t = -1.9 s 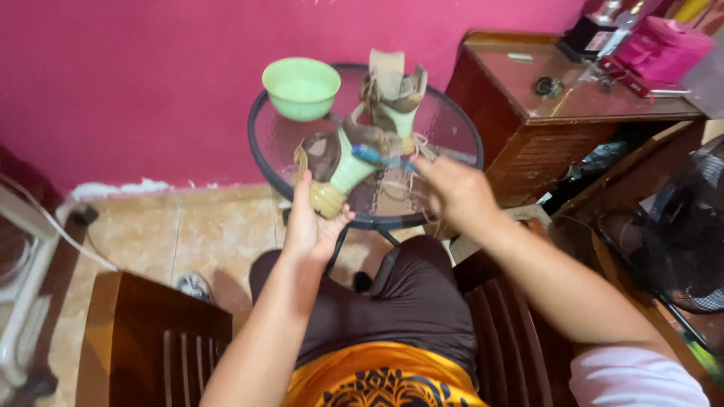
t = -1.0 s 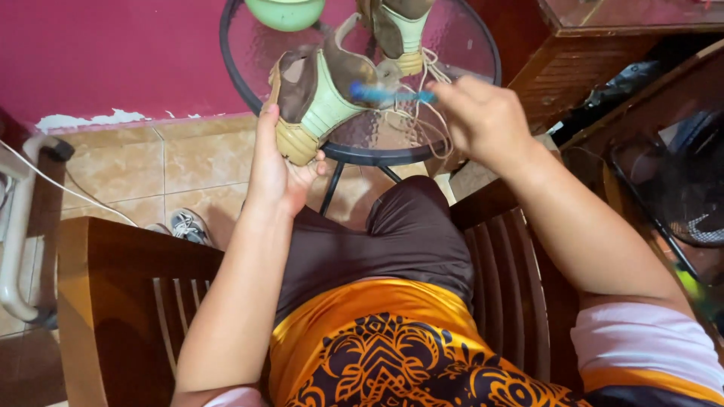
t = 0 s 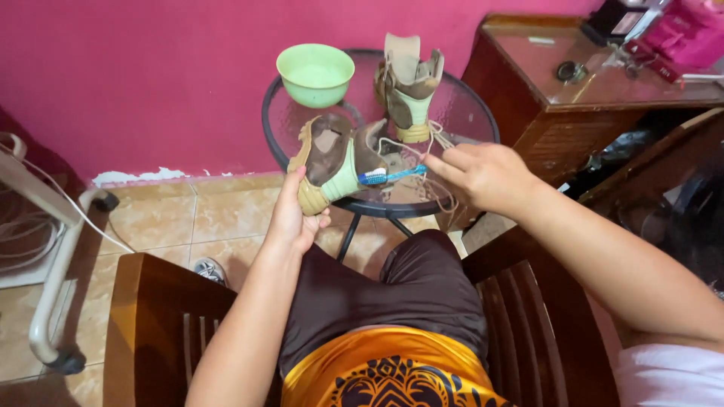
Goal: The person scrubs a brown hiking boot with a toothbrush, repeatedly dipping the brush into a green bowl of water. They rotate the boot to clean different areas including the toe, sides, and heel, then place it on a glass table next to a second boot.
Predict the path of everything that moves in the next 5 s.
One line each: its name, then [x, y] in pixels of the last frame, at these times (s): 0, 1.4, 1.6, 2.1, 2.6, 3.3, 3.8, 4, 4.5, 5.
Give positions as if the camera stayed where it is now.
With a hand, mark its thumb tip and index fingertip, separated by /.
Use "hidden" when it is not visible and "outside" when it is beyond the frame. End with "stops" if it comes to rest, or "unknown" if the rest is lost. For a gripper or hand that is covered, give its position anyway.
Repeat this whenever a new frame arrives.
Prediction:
brown unlaced hiking boot: [337, 161] [353, 186] [352, 185] [356, 189] [368, 170] [375, 175] [359, 177] [355, 181] [359, 186] [362, 194]
blue toothbrush: [402, 173] [422, 178] [406, 200] [426, 181] [408, 207] [421, 185] [405, 158] [418, 150] [423, 174] [428, 175]
left hand: [305, 165]/[318, 176] [329, 206]/[318, 187] [324, 210]/[320, 189] [329, 220]/[324, 199] [333, 194]/[355, 191] [333, 197]/[370, 199] [318, 200]/[352, 198] [314, 206]/[349, 202] [325, 216]/[359, 205] [329, 226]/[364, 215]
right hand: [447, 175]/[426, 158] [451, 197]/[439, 190] [439, 214]/[430, 206] [449, 200]/[443, 187] [447, 223]/[436, 210] [454, 202]/[444, 188] [443, 179]/[432, 159] [455, 174]/[444, 155] [440, 184]/[436, 172] [444, 190]/[435, 177]

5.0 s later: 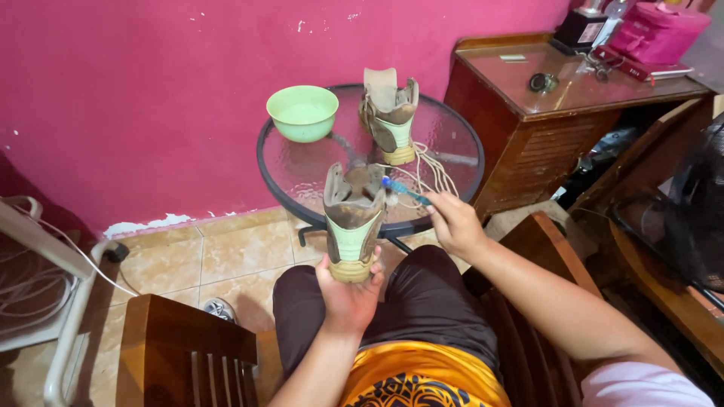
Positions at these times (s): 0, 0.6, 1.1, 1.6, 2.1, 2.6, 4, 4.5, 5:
brown unlaced hiking boot: [353, 219] [357, 223] [346, 213] [348, 222] [346, 184] [351, 188] [350, 170] [348, 180] [346, 197]
blue toothbrush: [412, 194] [404, 216] [410, 231] [378, 174] [321, 130] [302, 126] [316, 95] [367, 137] [346, 159]
left hand: [324, 253]/[357, 239] [327, 257]/[355, 241] [306, 255]/[323, 254] [292, 239]/[313, 247] [256, 162]/[257, 157] [329, 189]/[308, 185] [328, 142]/[328, 149] [319, 138]/[325, 144] [319, 149]/[325, 154]
right hand: [429, 207]/[419, 196] [414, 227]/[407, 216] [422, 238]/[412, 229] [391, 197]/[376, 167] [340, 158]/[339, 152] [324, 148]/[316, 144] [332, 97]/[333, 100] [389, 139]/[376, 136] [378, 149]/[357, 148]

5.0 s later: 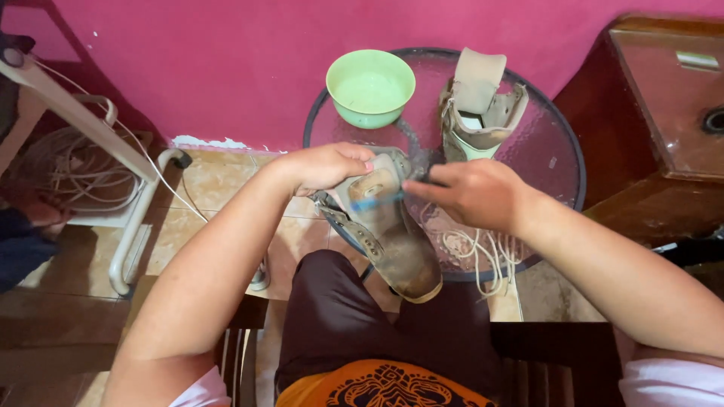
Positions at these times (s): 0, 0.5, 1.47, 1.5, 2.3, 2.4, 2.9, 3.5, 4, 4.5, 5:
brown unlaced hiking boot: [382, 226] [384, 223] [383, 223] [384, 223] [391, 235] [395, 243] [398, 261] [400, 246] [402, 246] [400, 236] [402, 239]
blue toothbrush: [391, 197] [385, 200] [389, 177] [391, 176] [406, 211] [413, 215] [427, 244] [431, 225] [429, 262] [422, 235] [407, 244]
left hand: [368, 160]/[375, 165] [365, 161]/[373, 165] [364, 161]/[373, 162] [365, 161]/[375, 163] [383, 170]/[393, 174] [389, 180]/[400, 184] [402, 197]/[410, 203] [399, 182]/[405, 185] [397, 180]/[400, 187] [394, 171]/[400, 175] [397, 160]/[398, 164]
right hand: [437, 196]/[410, 186] [429, 203]/[397, 193] [442, 192]/[412, 181] [445, 184]/[416, 172] [452, 220]/[426, 207] [459, 227]/[433, 213] [470, 252]/[446, 241] [472, 242]/[449, 229] [460, 272]/[443, 262] [463, 248]/[441, 234] [452, 251]/[427, 238]

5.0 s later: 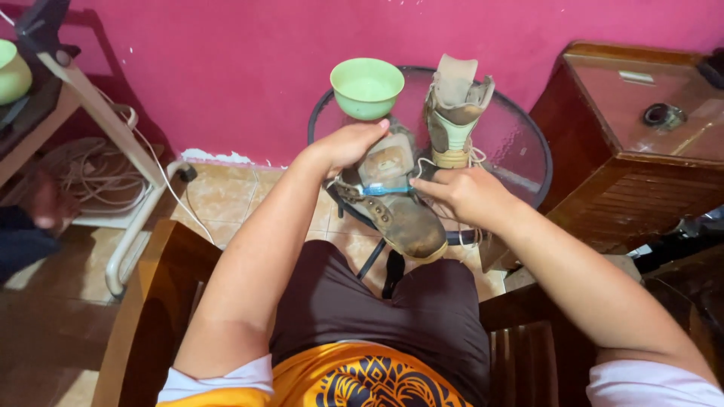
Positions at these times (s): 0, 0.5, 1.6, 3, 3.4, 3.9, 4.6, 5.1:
blue toothbrush: [397, 190] [388, 163] [420, 153] [404, 166] [411, 158] [400, 182] [407, 166] [394, 177]
left hand: [389, 118]/[390, 132] [361, 97]/[399, 143] [368, 96]/[402, 143] [371, 101]/[401, 139] [372, 99]/[402, 135] [392, 133]/[395, 136] [384, 133]/[389, 137] [383, 133]/[388, 138]
right hand: [435, 194]/[414, 183] [424, 186]/[405, 164] [445, 184]/[433, 163] [431, 189]/[417, 174] [440, 185]/[425, 166] [433, 195]/[418, 182] [437, 185]/[422, 169] [426, 192]/[409, 179]

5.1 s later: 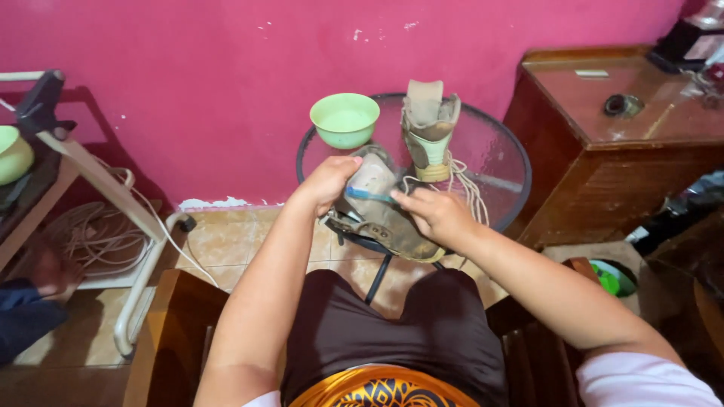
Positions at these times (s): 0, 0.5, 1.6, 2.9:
blue toothbrush: [379, 197] [391, 184] [395, 183] [420, 158]
right hand: [411, 207]/[392, 197] [421, 193]/[405, 178] [410, 186]/[411, 182] [440, 176]/[442, 173]

